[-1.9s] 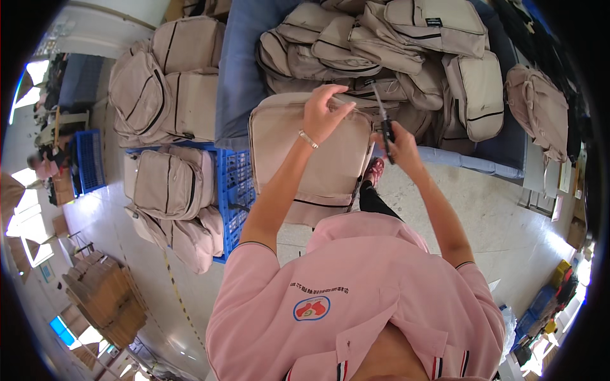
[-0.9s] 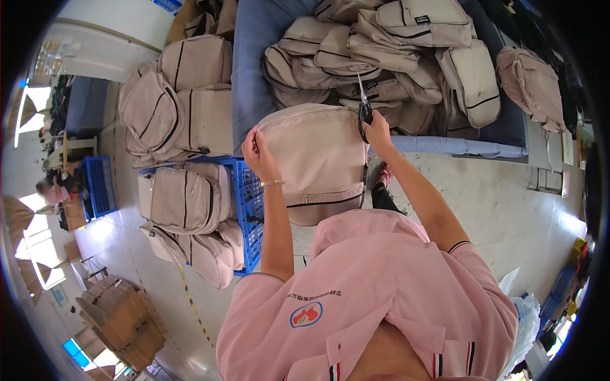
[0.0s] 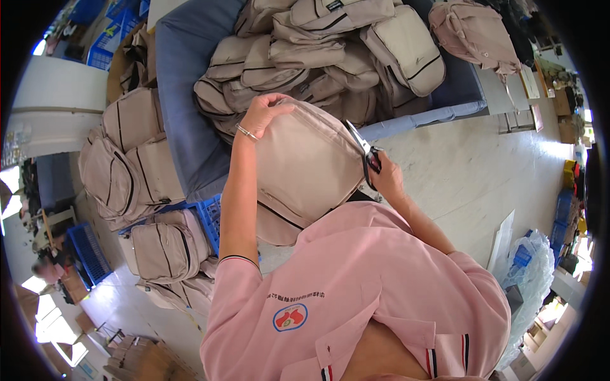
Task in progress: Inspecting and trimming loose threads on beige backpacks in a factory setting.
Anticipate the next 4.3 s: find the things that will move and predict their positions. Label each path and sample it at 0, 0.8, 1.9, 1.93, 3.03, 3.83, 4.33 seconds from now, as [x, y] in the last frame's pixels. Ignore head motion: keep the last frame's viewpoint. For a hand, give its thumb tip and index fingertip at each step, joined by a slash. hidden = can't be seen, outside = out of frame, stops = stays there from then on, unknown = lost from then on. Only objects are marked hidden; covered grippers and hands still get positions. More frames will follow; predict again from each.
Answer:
black-handled scissors: [366, 150] [321, 111] [323, 93] [323, 93] [385, 154] [356, 159] [357, 132]
beige backpack: [297, 170] [300, 173] [300, 168] [300, 168] [212, 160] [275, 172] [271, 178]
left hand: [293, 108]/[293, 101] [293, 110]/[294, 104] [296, 111]/[295, 105] [296, 111]/[295, 105] [165, 192]/[161, 177] [284, 232]/[294, 226] [282, 235]/[288, 229]
right hand: [366, 166]/[375, 162] [323, 130]/[342, 114] [338, 107]/[343, 85] [338, 106]/[343, 85] [379, 155]/[370, 167] [343, 174]/[352, 178] [344, 147]/[360, 151]

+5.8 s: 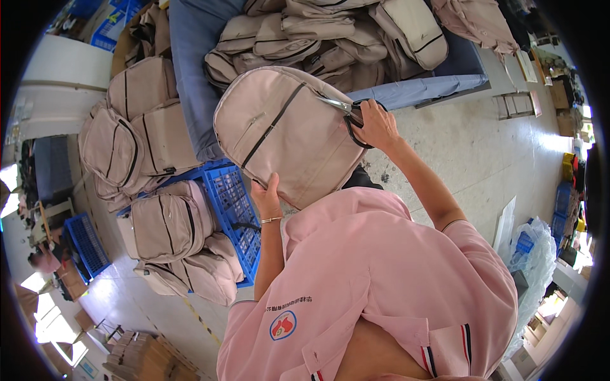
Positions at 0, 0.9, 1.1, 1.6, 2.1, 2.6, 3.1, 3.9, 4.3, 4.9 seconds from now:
black-handled scissors: [348, 109] [346, 107] [349, 108] [338, 84] [347, 69] [351, 94] [348, 98] [348, 97] [349, 97] [354, 83]
beige backpack: [291, 136] [291, 137] [290, 134] [294, 120] [303, 111] [301, 111] [301, 113] [299, 114] stops
left hand: [276, 174]/[265, 166] [275, 175]/[266, 168] [271, 172]/[254, 166] [261, 144]/[238, 141] [319, 76]/[319, 76] [317, 74]/[314, 74] [314, 77]/[314, 75] [313, 71]/[313, 65] [313, 68]/[314, 62] [255, 144]/[241, 144]
right hand: [344, 125]/[365, 110] [343, 124]/[364, 111] [343, 124]/[363, 114] [332, 98]/[344, 93] [337, 84]/[344, 83] [348, 108]/[367, 98] [348, 111]/[364, 103] [350, 106]/[363, 105] [350, 108]/[365, 101] [345, 98]/[364, 100]

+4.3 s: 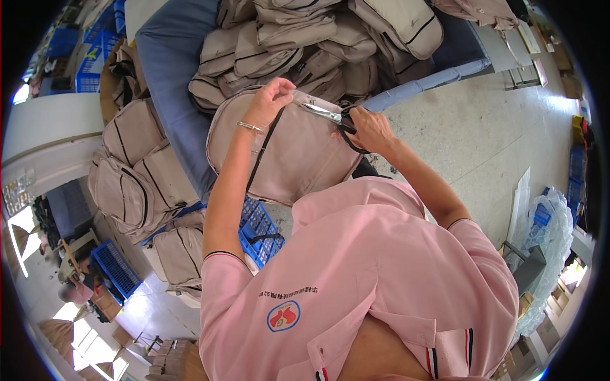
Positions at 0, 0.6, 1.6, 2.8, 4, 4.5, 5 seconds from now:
black-handled scissors: [337, 118] [341, 101] [364, 143] [350, 92] [331, 112] [320, 107] [349, 102]
beige backpack: [286, 149] [285, 142] [275, 175] [299, 152] stops
left hand: [293, 96]/[293, 89] [251, 182]/[239, 184] [232, 176]/[229, 167] [285, 102]/[283, 100] [280, 105]/[277, 104] [276, 105]/[275, 92] [293, 107]/[290, 105]
right hand: [340, 131]/[356, 119] [333, 122]/[354, 117] [362, 142]/[358, 124] [336, 111]/[344, 108] [336, 129]/[353, 116] [324, 127]/[344, 110] [349, 122]/[368, 114]

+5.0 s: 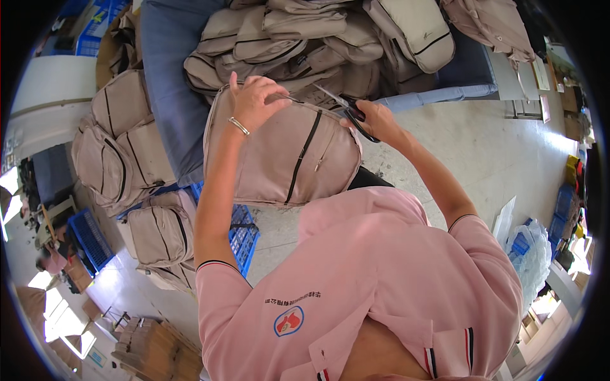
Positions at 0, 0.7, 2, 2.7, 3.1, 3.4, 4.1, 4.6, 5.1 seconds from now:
black-handled scissors: [345, 104] [338, 117] [351, 229] [264, 205] [185, 258] [157, 232] [251, 150] [400, 110] [441, 134]
beige backpack: [283, 150] [289, 144] [287, 164] [186, 280] [159, 291] [189, 282] [196, 272] hidden hidden
left hand: [285, 100]/[282, 97] [292, 99]/[290, 101] [261, 210]/[260, 211] [234, 224]/[228, 220] [202, 260]/[191, 255] [195, 315]/[195, 314] [185, 247]/[181, 251] [306, 14]/[311, 19] outside
right hand: [341, 124]/[362, 119] [336, 133]/[360, 125] [364, 198]/[368, 192] [276, 200]/[268, 189] [191, 253]/[179, 244] [168, 226]/[157, 224] [265, 166]/[270, 153] [399, 127]/[407, 125] [437, 144]/[444, 146]

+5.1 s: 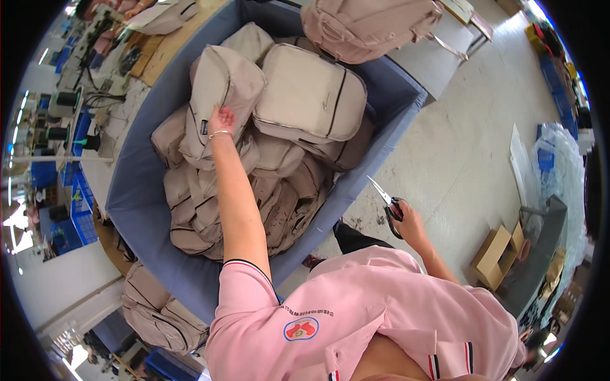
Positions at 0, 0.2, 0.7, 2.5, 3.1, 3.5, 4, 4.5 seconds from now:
black-handled scissors: [390, 202] [386, 198] [320, 203] [299, 275] [322, 252] [303, 264] [275, 265] [272, 265]
beige backpack: [222, 100] [225, 105] [268, 265] [250, 294] [217, 345] [248, 308] [259, 304] [258, 302]
left hand: [213, 102]/[224, 107] [207, 125]/[212, 128] [254, 299]/[254, 301] [249, 326]/[248, 321] [205, 375]/[201, 373] [212, 288]/[211, 285] [227, 281]/[227, 277] [225, 280]/[224, 276]
right hand: [390, 216]/[397, 212] [387, 213]/[394, 208] [316, 221]/[322, 218] [295, 288]/[314, 280] [316, 263]/[319, 259] [302, 279]/[314, 266] [286, 280]/[289, 257] [282, 279]/[290, 262]

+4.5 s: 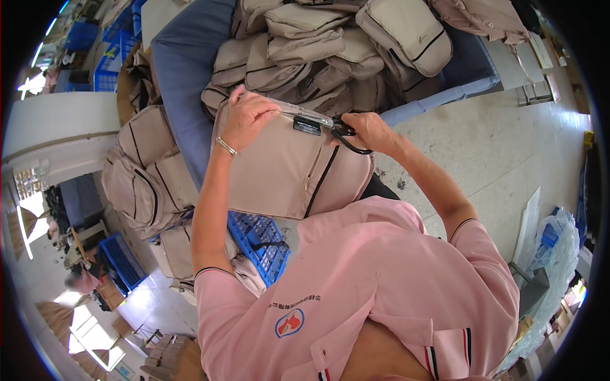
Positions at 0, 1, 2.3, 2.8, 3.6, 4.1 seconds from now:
black-handled scissors: [332, 124] [334, 112] [405, 146] [386, 169] [377, 163] [378, 151]
beige backpack: [293, 160] [289, 155] [316, 149] [318, 153] [313, 152] [310, 153]
left hand: [272, 114]/[274, 110] [213, 138]/[208, 131] [329, 210]/[326, 204] [330, 213]/[327, 208] [329, 214]/[327, 207] [273, 197]/[268, 195]
right hand: [335, 144]/[351, 130] [332, 129]/[350, 123] [389, 151]/[389, 152] [371, 183]/[396, 175] [368, 172]/[385, 177] [368, 162]/[383, 167]

